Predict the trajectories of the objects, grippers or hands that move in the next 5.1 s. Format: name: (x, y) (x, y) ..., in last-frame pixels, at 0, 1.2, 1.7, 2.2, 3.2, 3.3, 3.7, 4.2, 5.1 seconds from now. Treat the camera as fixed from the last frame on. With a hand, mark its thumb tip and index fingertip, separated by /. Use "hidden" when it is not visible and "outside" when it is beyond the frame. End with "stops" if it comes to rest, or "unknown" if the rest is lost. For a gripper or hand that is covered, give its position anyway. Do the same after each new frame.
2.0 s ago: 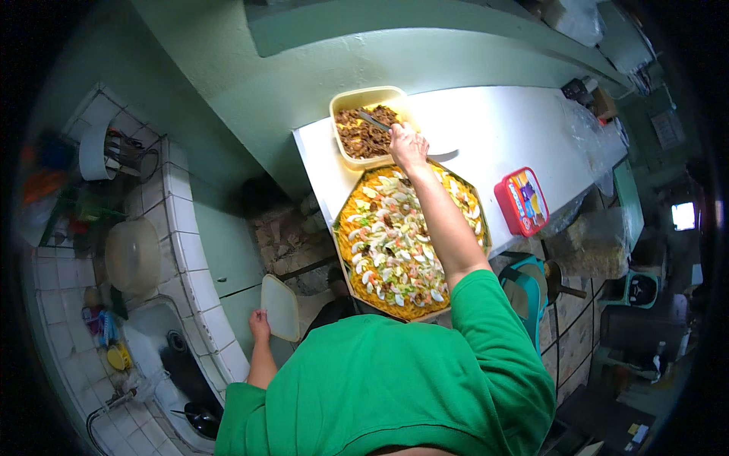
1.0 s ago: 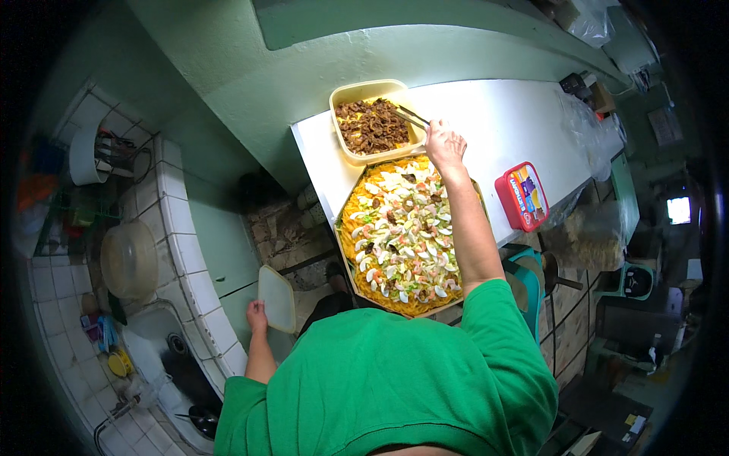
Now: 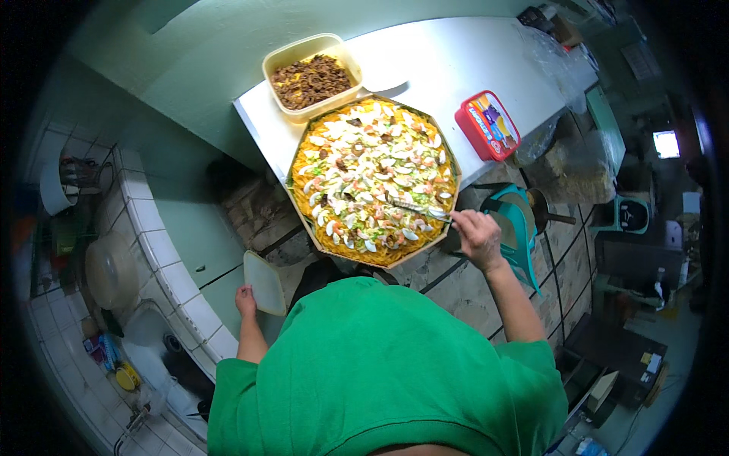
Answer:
metal tongs: (424, 211) (336, 79) (325, 76) (422, 135) (427, 150) (427, 151) (446, 156) (373, 83) (311, 89)
translucent plastic container lid: (264, 284) (259, 281) (258, 274) (261, 277) (264, 285) (263, 284) (264, 275) (262, 275) (247, 277)
left hand: (249, 284)/(247, 285) (244, 283)/(243, 286) (243, 278)/(242, 280) (245, 278)/(244, 281) (248, 287)/(246, 289) (247, 286)/(246, 289) (247, 278)/(246, 280) (246, 279)/(245, 282) (231, 280)/(231, 282)
right hand: (457, 223)/(454, 211) (349, 80)/(354, 79) (340, 76)/(346, 77) (455, 147)/(450, 137) (457, 154)/(454, 150) (458, 156)/(455, 151) (474, 165)/(472, 157) (385, 89)/(387, 82) (327, 88)/(332, 95)

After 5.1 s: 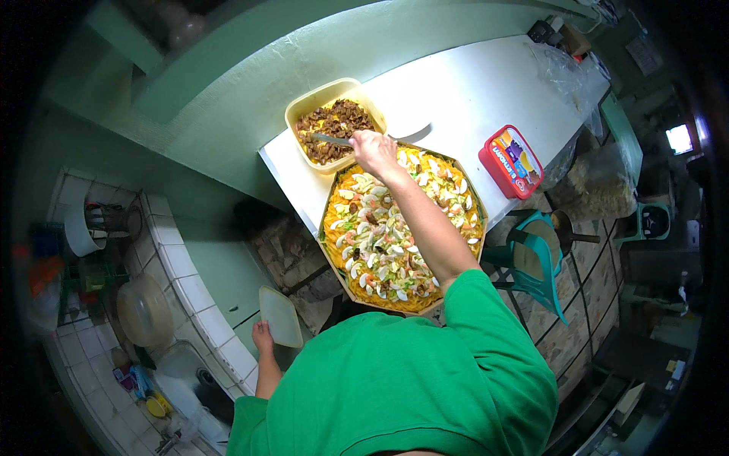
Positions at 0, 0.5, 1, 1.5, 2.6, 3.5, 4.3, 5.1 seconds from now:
metal tongs: (336, 140) (478, 191) (460, 266) (479, 224) (475, 196) (331, 121) (347, 121) (471, 240)
translucent plastic container lid: (280, 317) (293, 322) (298, 315) (297, 320) (295, 318) (290, 320) (286, 319) (300, 315)
left hand: (265, 319)/(264, 321) (277, 323)/(275, 326) (279, 318)/(278, 320) (279, 321)/(279, 323) (278, 321)/(276, 323) (276, 322)/(275, 324) (272, 321)/(270, 322) (281, 318)/(279, 320)
right hand: (352, 140)/(357, 145) (503, 209)/(503, 204) (483, 279)/(484, 271) (497, 241)/(500, 233) (498, 210)/(496, 207) (346, 122)/(348, 120) (369, 124)/(374, 124) (495, 253)/(493, 250)

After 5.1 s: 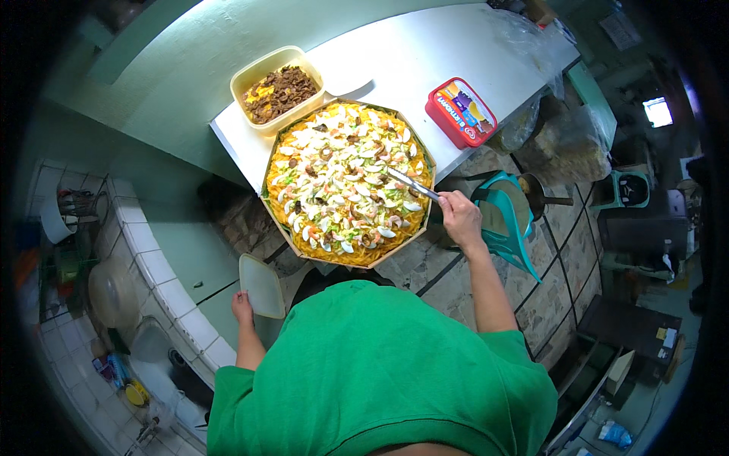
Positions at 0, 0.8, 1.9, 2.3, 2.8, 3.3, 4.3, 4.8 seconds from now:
metal tongs: (416, 186) (270, 86) (379, 194) (363, 124) (282, 77) (305, 80) (366, 124) (279, 86)
right hand: (443, 197)/(441, 195) (283, 82)/(291, 81) (410, 194)/(410, 192) (400, 132)/(397, 130) (302, 74)/(299, 71) (321, 74)/(325, 74) (401, 133)/(399, 132) (293, 85)/(303, 85)

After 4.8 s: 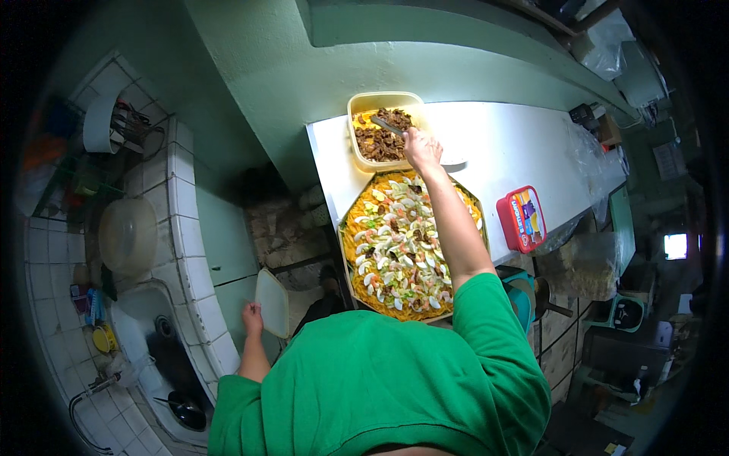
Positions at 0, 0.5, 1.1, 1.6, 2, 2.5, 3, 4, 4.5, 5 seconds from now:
metal tongs: (391, 128) (404, 134) (457, 268) (463, 224) (376, 129) (401, 132) (461, 259) (400, 130) (422, 128) (418, 146)
translucent plastic container lid: (272, 303) (268, 300) (279, 292) (277, 296) (271, 297) (263, 293) (280, 291) (271, 300) (269, 284) (267, 290)
left hand: (257, 302)/(255, 304) (252, 299)/(250, 300) (263, 289)/(260, 290) (260, 294)/(258, 296) (253, 297)/(252, 298) (248, 291)/(246, 294) (263, 287)/(260, 287) (256, 298)/(254, 299) (254, 284)/(253, 284) (251, 289)/(250, 289)
right hand: (406, 134)/(411, 137) (425, 144)/(429, 147) (480, 283)/(480, 279) (488, 241)/(484, 235) (389, 132)/(392, 139) (420, 144)/(420, 147) (480, 277)/(482, 269) (414, 128)/(412, 130) (444, 137)/(447, 137) (439, 148)/(442, 149)

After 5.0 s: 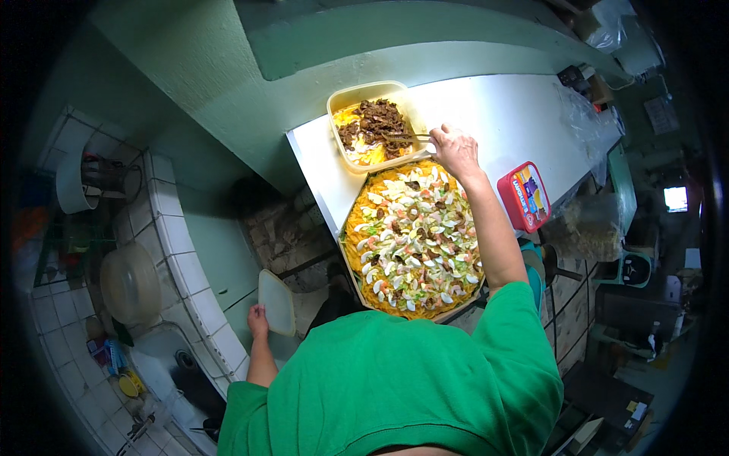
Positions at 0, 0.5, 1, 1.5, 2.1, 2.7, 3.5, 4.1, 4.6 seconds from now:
metal tongs: (409, 138) (412, 146) (446, 152) (461, 196) (441, 192) (453, 145) (400, 122) (499, 202) (416, 245)
translucent plastic container lid: (277, 302) (280, 303) (283, 306) (290, 311) (290, 318) (286, 316) (279, 306) (277, 310) (280, 300)
left hand: (261, 304)/(260, 305) (265, 306)/(263, 307) (267, 307)/(265, 309) (273, 313)/(271, 315) (273, 320)/(271, 322) (269, 319)/(268, 320) (264, 312)/(263, 313) stops
right hand: (432, 138)/(436, 138) (431, 144)/(430, 141) (471, 160)/(472, 157) (484, 199)/(486, 205) (465, 196)/(468, 197) (481, 167)/(479, 168) (420, 128)/(423, 127) (522, 222)/(520, 216) (442, 250)/(442, 248)

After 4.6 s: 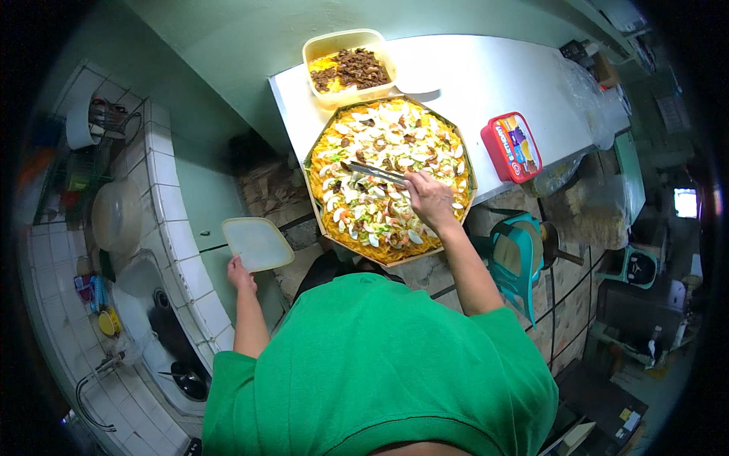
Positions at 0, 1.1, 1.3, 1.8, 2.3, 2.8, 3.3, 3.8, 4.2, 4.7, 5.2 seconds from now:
metal tongs: (379, 173) (382, 81) (406, 120) (388, 211) (404, 65) (349, 85) (347, 75) (395, 101) (413, 232) (431, 177) (336, 72)
translucent plastic container lid: (257, 244) (255, 243) (255, 244) (265, 262) (263, 249) (257, 243) (256, 239) (257, 246) (267, 258) (268, 253) (263, 241)
left hand: (234, 254)/(237, 254) (239, 245)/(239, 248) (238, 247)/(238, 249) (248, 264)/(247, 266) (247, 251)/(246, 253) (240, 244)/(240, 245) (239, 242)/(239, 243) (240, 247)/(239, 250) (249, 258)/(249, 260) (251, 256)/(250, 258) (246, 244)/(245, 244)
right hand: (408, 181)/(409, 179) (407, 87)/(409, 89) (438, 135)/(436, 132) (420, 221)/(417, 214) (430, 97)/(429, 90) (363, 85)/(371, 87) (362, 74)/(367, 77) (428, 117)/(428, 116) (441, 246)/(442, 239) (460, 196)/(459, 190) (350, 76)/(353, 76)

